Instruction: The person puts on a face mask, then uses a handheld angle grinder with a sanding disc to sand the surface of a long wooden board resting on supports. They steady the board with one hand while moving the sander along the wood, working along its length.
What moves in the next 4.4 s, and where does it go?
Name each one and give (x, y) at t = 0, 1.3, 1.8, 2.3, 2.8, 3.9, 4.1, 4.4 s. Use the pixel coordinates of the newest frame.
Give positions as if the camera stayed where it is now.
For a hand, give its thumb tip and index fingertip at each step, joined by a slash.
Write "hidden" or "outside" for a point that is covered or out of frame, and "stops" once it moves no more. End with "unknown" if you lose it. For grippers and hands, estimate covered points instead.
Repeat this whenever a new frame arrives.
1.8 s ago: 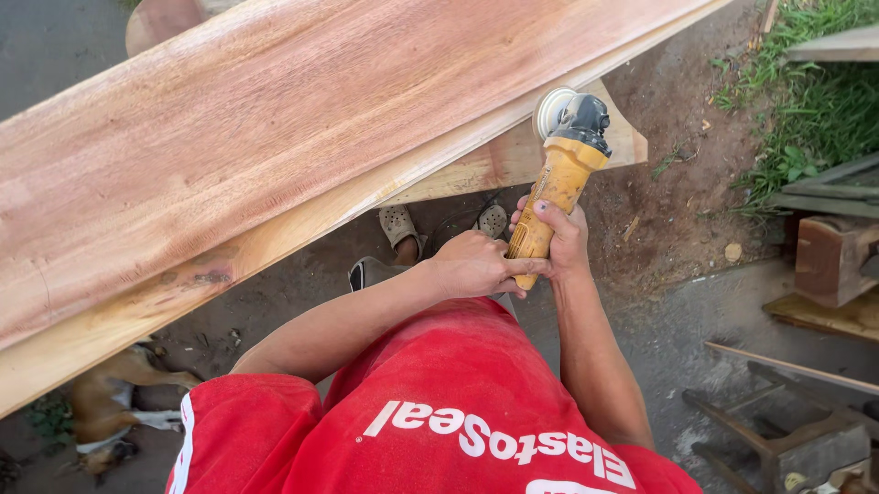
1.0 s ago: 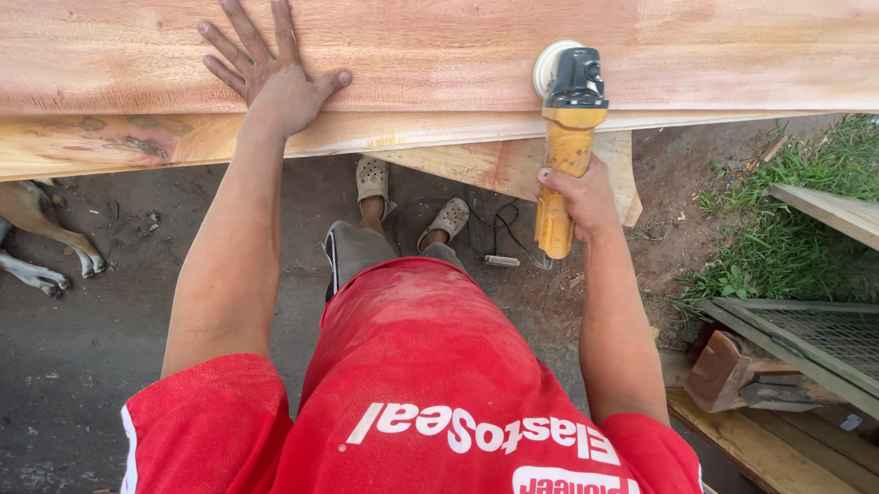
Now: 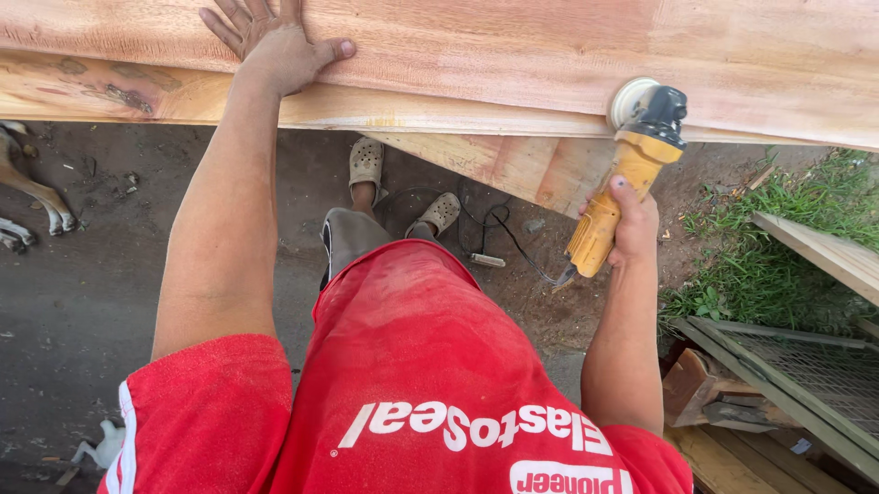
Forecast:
yellow angle grinder with sanding disc: (630, 170) (656, 160) (623, 167) (493, 93) (666, 115) (705, 97) (744, 100) (652, 105)
left hand: (360, 42)/outside (354, 30)/outside (350, 30)/outside (356, 26)/outside (361, 28)/outside (363, 21)/outside stops
right hand: (612, 172)/(606, 168) (636, 154)/(627, 153) (598, 172)/(595, 167) (462, 105)/(469, 98) (649, 111)/(642, 116) (690, 84)/(674, 93) (734, 78)/(709, 91) (628, 103)/(623, 107)

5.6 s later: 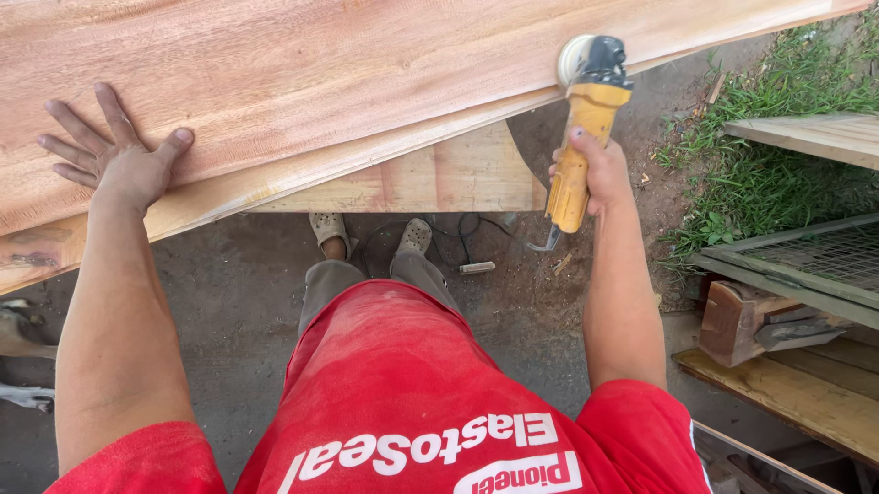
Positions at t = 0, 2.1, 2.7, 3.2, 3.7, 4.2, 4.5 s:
yellow angle grinder with sanding disc: (588, 126) (454, 157) (268, 223) (314, 203) (366, 189) (212, 193) (347, 159)
left hand: (199, 124)/(89, 68) (198, 115)/(87, 60) (9, 92)/outside (3, 88)/outside outside (5, 86)/outside outside
right hand: (571, 123)/(564, 126) (436, 172)/(438, 163) (250, 248)/(266, 232) (293, 209)/(304, 208) (342, 197)/(355, 196) (186, 212)/(209, 201) (328, 154)/(333, 156)

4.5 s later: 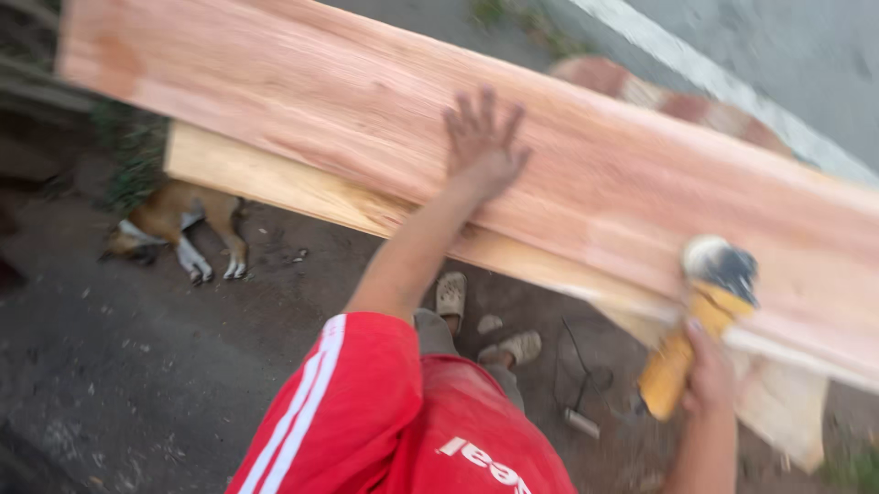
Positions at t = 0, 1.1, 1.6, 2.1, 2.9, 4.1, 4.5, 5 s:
yellow angle grinder with sanding disc: (700, 322) (678, 301) (795, 325) (723, 288) (736, 261) (822, 243) (825, 296) (711, 308)
left hand: (534, 147)/(521, 98) (551, 140)/(534, 93) (581, 122)/(550, 144) (573, 126)/(537, 136) (578, 115)/(536, 78) (567, 115)/(531, 77) (564, 120)/(524, 87) unknown
right hand: (690, 311)/(679, 308) (659, 304)/(654, 298) (779, 323)/(762, 317) (718, 295)/(701, 287) (731, 268)/(719, 265) (807, 239)/(787, 243) (805, 293)/(786, 295) (698, 317)/(691, 306)

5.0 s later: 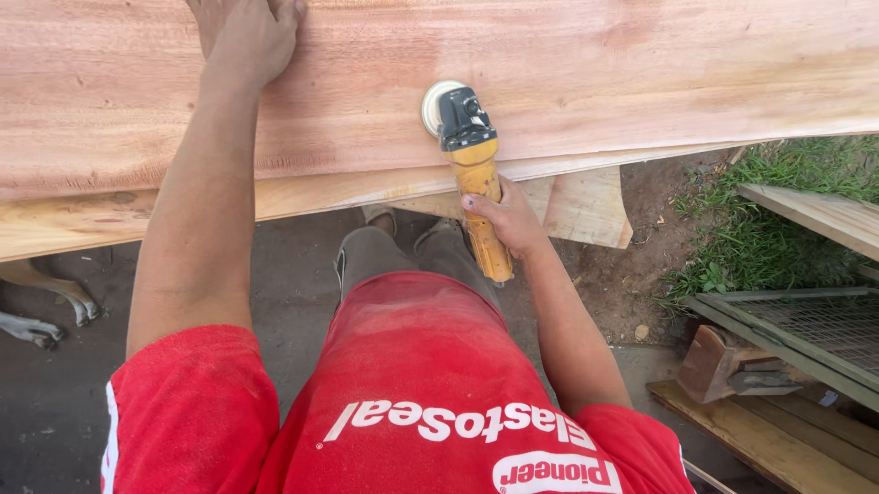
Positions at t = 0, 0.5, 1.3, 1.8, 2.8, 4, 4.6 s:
yellow angle grinder with sanding disc: (474, 174) (587, 182) (689, 98) (554, 59) (728, 67) (691, 105) (700, 113)
right hand: (459, 192)/(461, 177) (571, 199)/(564, 193) (672, 101)/(655, 111) (532, 73)/(527, 76) (713, 71)/(693, 77) (678, 110)/(668, 110) (687, 121)/(674, 124)

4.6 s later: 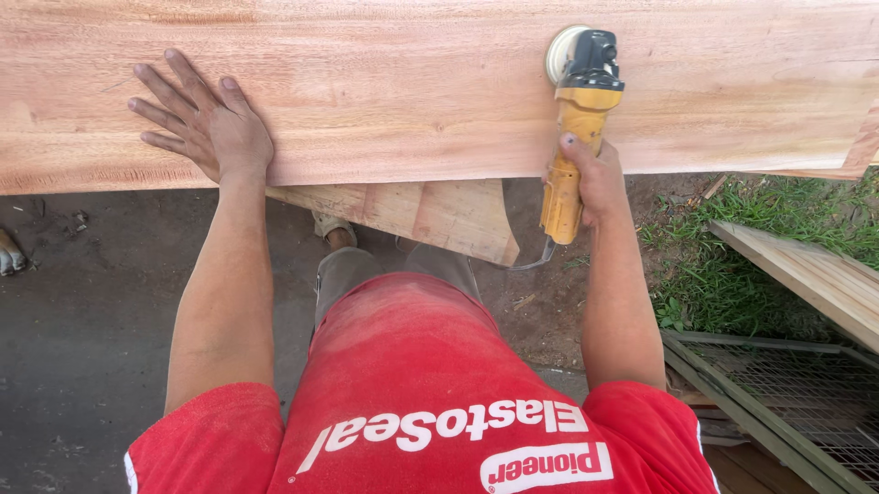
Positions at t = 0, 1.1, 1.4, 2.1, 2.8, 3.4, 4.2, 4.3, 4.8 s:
yellow angle grinder with sanding disc: (580, 128) (571, 137) (607, 176) (504, 178) (522, 183) (530, 226) (567, 209) (603, 205) (562, 225)
left hand: (224, 65)/(158, 35) (224, 68)/(157, 37) (225, 65)/(160, 33) (236, 76)/(182, 18) (380, 94)/(360, 43) (463, 75)/(437, 11) (455, 70)/(428, 6) (453, 70)/(425, 9) (445, 53)/outside
right hand: (561, 135)/(557, 138) (557, 149)/(553, 150) (588, 186)/(580, 184) (485, 188)/(484, 183) (503, 191)/(501, 183) (525, 246)/(525, 228) (562, 229)/(557, 219) (594, 223)/(587, 215) (558, 247)/(555, 230)

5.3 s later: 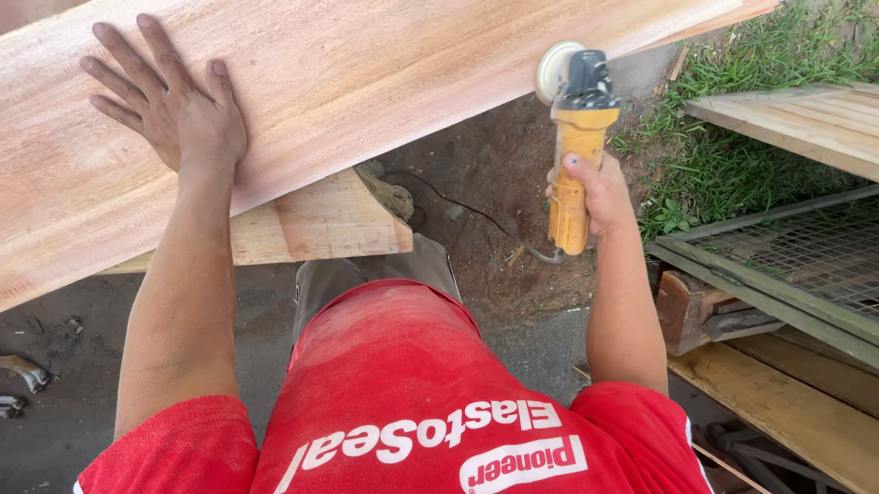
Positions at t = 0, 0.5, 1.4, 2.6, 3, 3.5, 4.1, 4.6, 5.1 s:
yellow angle grinder with sanding disc: (580, 144) (524, 120) (564, 73) outside (535, 49) (332, 82) (440, 42) (320, 98) (470, 135)
left hand: (219, 53)/(137, 6) (218, 54)/(137, 9) (219, 57)/(140, 11) (212, 43)/outside (220, 59)/(147, 5) (108, 69)/(43, 60) (108, 70)/(40, 60) (99, 71)/(32, 57) (147, 112)/(80, 68)
right hand: (569, 155)/(560, 151) (520, 135)/(517, 128) (552, 84)/(545, 83) (411, 8)/(423, 14) (520, 58)/(519, 60) (327, 103)/(340, 102) (429, 55)/(436, 58) (310, 124)/(324, 118) (460, 152)/(461, 144)

